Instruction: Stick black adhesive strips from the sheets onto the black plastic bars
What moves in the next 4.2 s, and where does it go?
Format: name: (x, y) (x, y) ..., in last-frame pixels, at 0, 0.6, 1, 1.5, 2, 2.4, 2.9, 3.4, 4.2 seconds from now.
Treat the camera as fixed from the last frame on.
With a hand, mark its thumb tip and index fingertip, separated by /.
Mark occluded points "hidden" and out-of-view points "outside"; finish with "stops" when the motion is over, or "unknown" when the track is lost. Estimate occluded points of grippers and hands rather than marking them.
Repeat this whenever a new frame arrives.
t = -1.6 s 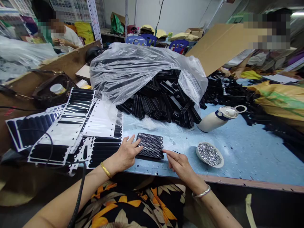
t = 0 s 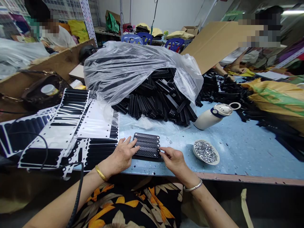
left hand: (129, 152)/(139, 147) (128, 153)/(139, 147) (127, 152)/(139, 146) (122, 153)/(135, 146) (123, 151)/(134, 148) (125, 159)/(135, 151) (124, 160)/(136, 152) (124, 161)/(136, 152) (123, 160)/(134, 152)
right hand: (162, 152)/(157, 149) (168, 163)/(157, 151) (169, 161)/(156, 151) (169, 161)/(156, 151) (166, 158)/(157, 150) (165, 165)/(154, 154) (171, 168)/(158, 156) (171, 170)/(157, 156) (168, 168)/(158, 155)

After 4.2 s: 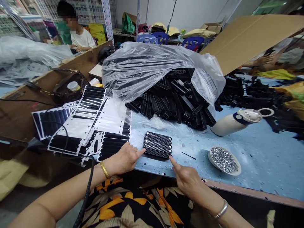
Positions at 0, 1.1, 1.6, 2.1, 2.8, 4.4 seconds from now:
white sheet of black adhesive strips: (112, 116) (112, 116) (112, 116) (110, 116) (110, 140) (114, 140)
left hand: (134, 157)/(145, 150) (117, 169)/(119, 175) (100, 126)/(100, 114) (97, 129)/(99, 130) (92, 154)/(94, 158) (99, 144)/(100, 136)

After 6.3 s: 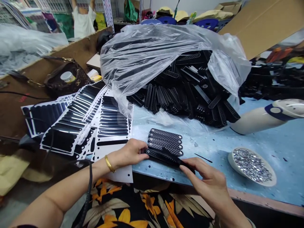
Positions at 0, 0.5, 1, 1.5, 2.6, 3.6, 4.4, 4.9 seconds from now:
black adhesive strip: (172, 158) (159, 155) (158, 155) (158, 156) (158, 155) (158, 159) (159, 159) (163, 160)
left hand: (148, 157)/(148, 156) (146, 157)/(150, 154) (146, 157)/(149, 154) (147, 157)/(150, 154) (147, 155)/(149, 154) (148, 150)/(148, 155) stops
right hand: (184, 164)/(181, 163) (172, 161)/(167, 159) (170, 160)/(165, 159) (170, 160)/(164, 159) (170, 160)/(164, 162) (170, 162)/(165, 159) (173, 165)/(168, 157) (184, 171)/(185, 165)

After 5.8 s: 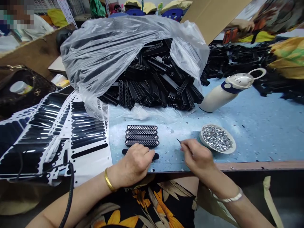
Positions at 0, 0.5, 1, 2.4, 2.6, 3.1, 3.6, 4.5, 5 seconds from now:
thin black pick tool: (180, 142) (163, 159) (158, 157) (157, 159) hidden hidden hidden (159, 159) (166, 150)
left hand: (150, 158)/(154, 158) (152, 162)/(149, 163) (151, 162)/(147, 165) (151, 161)/(148, 164) stops
right hand: (183, 145)/(179, 149) (170, 160)/(162, 163) (163, 157)/(158, 165) (163, 159)/(160, 170) (162, 161)/(159, 171) (162, 158)/(161, 172) (156, 165)/(154, 174) (159, 155)/(160, 162) (158, 157)/(159, 165)

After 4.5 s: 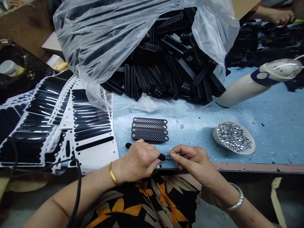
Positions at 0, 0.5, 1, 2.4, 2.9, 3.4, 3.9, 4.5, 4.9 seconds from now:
thin black pick tool: (169, 156) (176, 147) (183, 139) stops
white sheet of black adhesive strips: (93, 129) (93, 129) (93, 129) (93, 129) (93, 129) (93, 129) (93, 129) (93, 129) (97, 134)
black plastic bar: (145, 151) (146, 151) (146, 152) (147, 152) (147, 152) (147, 153) (147, 153) (147, 151) (138, 147)
left hand: (160, 158)/(155, 162) (157, 158)/(157, 160) (159, 158)/(157, 160) (154, 157)/(161, 154) (153, 157)/(156, 161) (153, 157)/(150, 166) (151, 157)/(153, 160) (110, 149)/(113, 146) (82, 148)/(80, 141)
right hand: (169, 153)/(170, 160) (169, 156)/(170, 164) (184, 146)/(181, 145) (165, 156)/(170, 166) (164, 155)/(169, 164) (163, 155)/(169, 163) (163, 153)/(161, 158) (165, 152)/(163, 155) (139, 144)/(144, 150)

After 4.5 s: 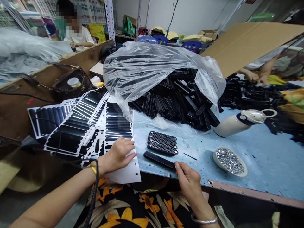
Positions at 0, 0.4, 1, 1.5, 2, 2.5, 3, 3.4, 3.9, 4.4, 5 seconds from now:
white sheet of black adhesive strips: (119, 134) (121, 139) (122, 140) (121, 142) (122, 149) (123, 151) (123, 143) (125, 155) (115, 150) stops
black plastic bar: (161, 161) (153, 156) (163, 158) (163, 158) (159, 155) (160, 154) (165, 159) (165, 159) (165, 159) (165, 159) (162, 161)
black adhesive strip: (124, 146) (124, 146) (124, 146) (124, 146) (124, 146) (124, 146) (137, 148) (147, 151) (170, 152) (173, 154) (178, 146)
left hand: (135, 151)/(137, 150) (111, 147)/(111, 141) (100, 154)/(100, 146) (104, 150)/(108, 152) (116, 156)/(116, 155) (111, 155)/(107, 161) (117, 160)/(117, 167) (105, 158)/(106, 162) (149, 147)/(147, 143) (171, 148)/(166, 144) (154, 158)/(152, 160)
right hand: (177, 162)/(174, 166) (156, 152)/(157, 159) (148, 167)/(148, 164) (136, 166)/(134, 161) (162, 150)/(162, 156) (152, 154)/(152, 153) (115, 157)/(117, 163) (154, 142)/(155, 146) (195, 164)/(187, 159) (184, 160)/(177, 157) (185, 154)/(181, 152)

